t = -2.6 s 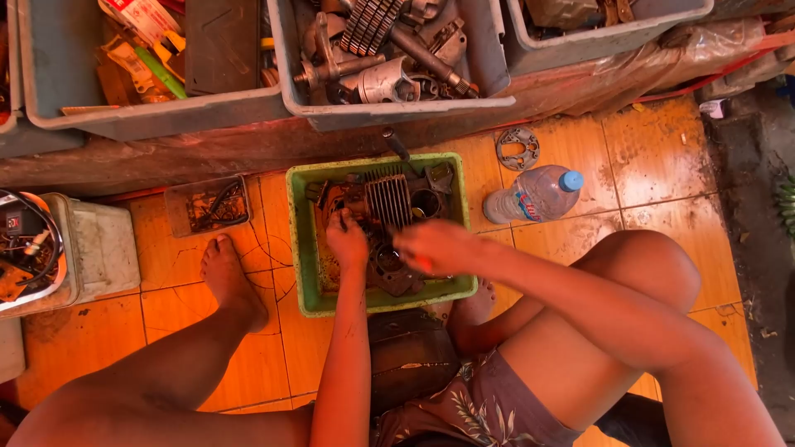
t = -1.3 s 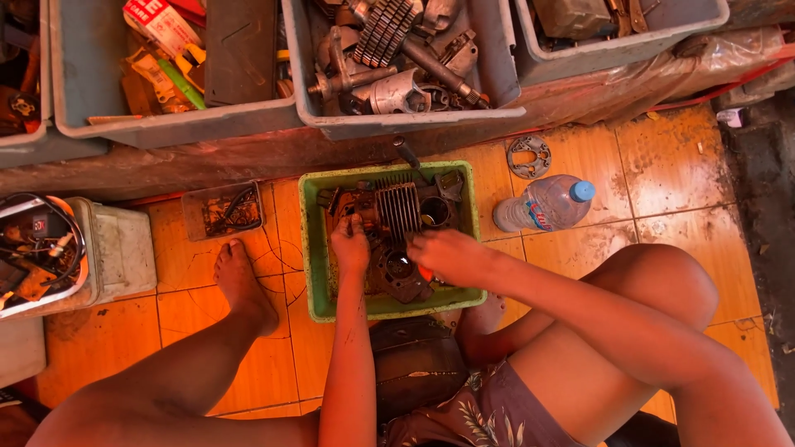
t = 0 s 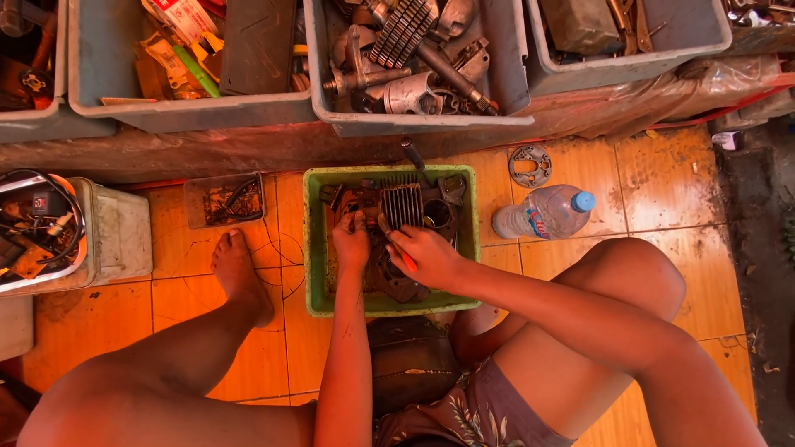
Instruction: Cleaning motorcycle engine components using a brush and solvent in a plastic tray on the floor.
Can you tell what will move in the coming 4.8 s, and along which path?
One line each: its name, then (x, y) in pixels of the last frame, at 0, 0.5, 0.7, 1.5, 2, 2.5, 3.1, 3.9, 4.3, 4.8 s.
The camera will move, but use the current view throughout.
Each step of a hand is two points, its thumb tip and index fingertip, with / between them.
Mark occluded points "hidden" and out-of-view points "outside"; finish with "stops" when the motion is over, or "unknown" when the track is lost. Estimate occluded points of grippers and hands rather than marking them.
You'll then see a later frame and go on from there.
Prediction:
paintbrush with orange handle: (397, 247) (392, 254) (386, 249) (393, 194) (398, 184) (412, 163) (419, 173) (424, 186) (440, 167) (454, 192)
right hand: (390, 250)/(392, 239) (386, 258)/(384, 247) (381, 260)/(387, 258) (387, 203)/(390, 203) (390, 187)/(392, 183) (401, 171)/(406, 171) (410, 180)/(410, 178) (418, 193)/(416, 187) (436, 166)/(439, 166) (451, 191)/(450, 195)

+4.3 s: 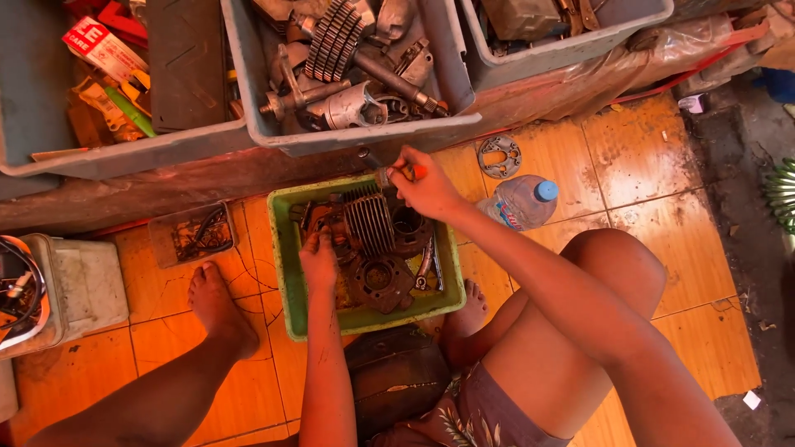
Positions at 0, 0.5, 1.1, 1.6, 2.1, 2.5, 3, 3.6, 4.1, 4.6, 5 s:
paintbrush with orange handle: (396, 174) (416, 196) (413, 183) (394, 185) (360, 203) (361, 208) (381, 261) (381, 281) (387, 252) (395, 258) (394, 250)
right hand: (392, 174)/(396, 173) (412, 196)/(413, 199) (405, 188)/(403, 184) (382, 191)/(388, 178) (352, 213)/(354, 204) (371, 203)/(357, 193) (397, 265)/(370, 253) (399, 281)/(376, 274) (401, 261)/(379, 247) (405, 261)/(387, 252) (399, 252)/(394, 249)

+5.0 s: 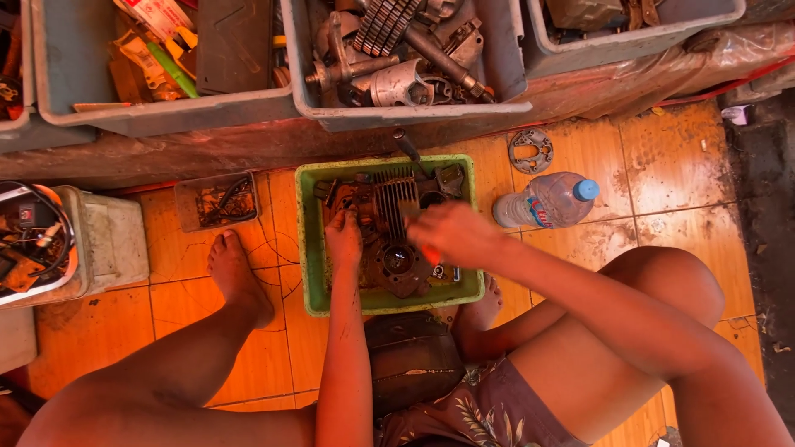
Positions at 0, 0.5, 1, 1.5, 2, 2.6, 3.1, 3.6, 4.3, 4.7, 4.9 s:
paintbrush with orange handle: (421, 235) (419, 214) (413, 182) (439, 190) (428, 204) (435, 213) (446, 204) (364, 269) (374, 271) (409, 247) (410, 239)
left hand: (350, 212)/(358, 210) (348, 210)/(358, 210) (349, 212)/(362, 218) (349, 191)/(342, 206) (352, 202)/(349, 208) (358, 199)/(340, 202) (364, 214)/(351, 220) (359, 208)/(355, 215) stops
right hand: (426, 236)/(421, 233) (416, 219)/(407, 207) (401, 188)/(398, 184) (424, 180)/(425, 188) (405, 190)/(417, 210) (405, 224)/(432, 229) (428, 207)/(448, 216) (397, 275)/(411, 271) (385, 279)/(366, 258) (417, 248)/(410, 251) (412, 239)/(406, 241)

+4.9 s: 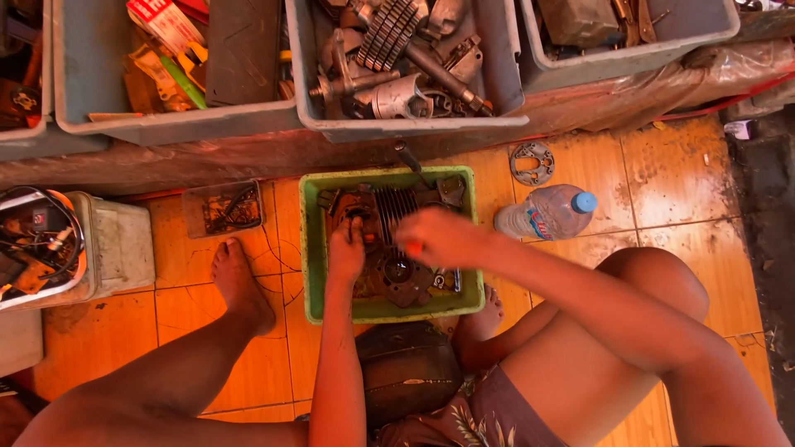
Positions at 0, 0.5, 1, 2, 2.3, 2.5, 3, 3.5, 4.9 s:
paintbrush with orange handle: (410, 246) (402, 223) (416, 232) (406, 231) (408, 259) (410, 222) (382, 198) (354, 221) (355, 219)
finned engine cylinder head: (379, 217) (376, 221) (381, 219) (377, 219) (379, 216) (377, 212) (383, 225) (375, 218) (378, 235)
left hand: (359, 215)/(350, 221) (354, 213)/(345, 218) (358, 214)/(354, 220) (348, 221)/(355, 223) (348, 220)/(354, 220) (351, 216)/(353, 216) (346, 218)/(344, 214) (341, 214)/(341, 212) (341, 221)/(351, 217)
right hand: (412, 245)/(406, 248) (407, 219)/(398, 219) (412, 247)/(409, 252) (403, 232)/(397, 235) (400, 275)/(398, 276) (402, 233)/(401, 229) (371, 203)/(373, 203) (354, 236)/(363, 230) (361, 221)/(370, 221)

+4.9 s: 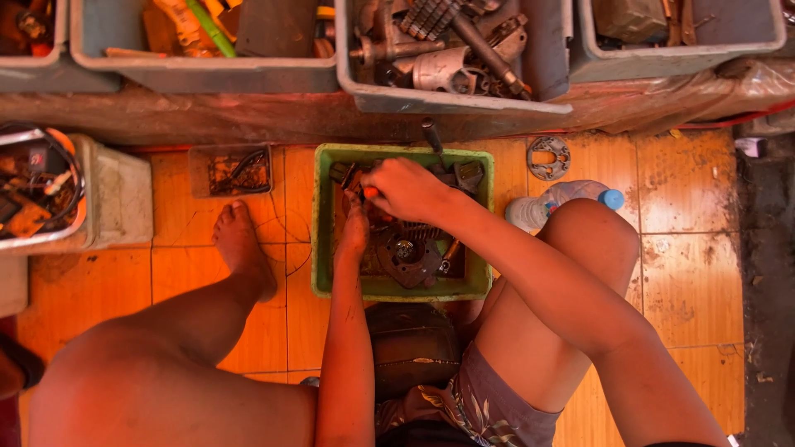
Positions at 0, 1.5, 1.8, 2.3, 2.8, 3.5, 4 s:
paintbrush with orange handle: (369, 194) (362, 235) (364, 213) (369, 180) (381, 171) (430, 202) (446, 200)
finned engine cylinder head: (385, 214) (392, 195) (391, 188) (388, 211) (391, 212) (386, 200) (396, 200)
left hand: (349, 196)/(358, 193) (355, 205)/(358, 203) (341, 194)/(341, 193) (329, 207)/(343, 200) (339, 182)/(365, 197) (368, 198)/(369, 195) (374, 198)/(365, 200)
right hand: (375, 196)/(384, 198) (371, 247)/(388, 252) (373, 229)/(378, 232) (361, 187)/(360, 189) (375, 179)/(376, 182) (418, 207)/(421, 191) (415, 185)/(433, 199)

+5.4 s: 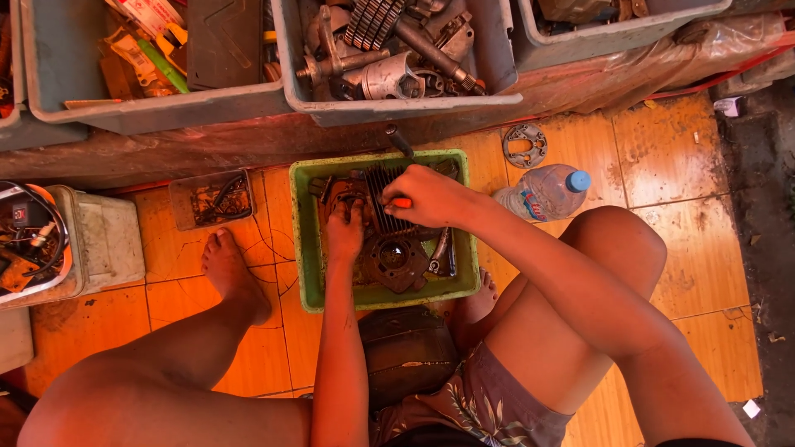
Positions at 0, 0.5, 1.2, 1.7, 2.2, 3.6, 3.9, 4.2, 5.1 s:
paintbrush with orange handle: (397, 205) (398, 238) (416, 248) (431, 223) (412, 258) hidden (461, 366) (383, 211) (446, 180)
finned engine cylinder head: (375, 201) (373, 202) (374, 200) (372, 200) (374, 198) (377, 197) (373, 191) (364, 181) (382, 199)
right hand: (391, 207)/(388, 206) (401, 241)/(397, 244) (422, 256)/(419, 258) (424, 232)/(425, 228) (415, 262)/(404, 251) unknown

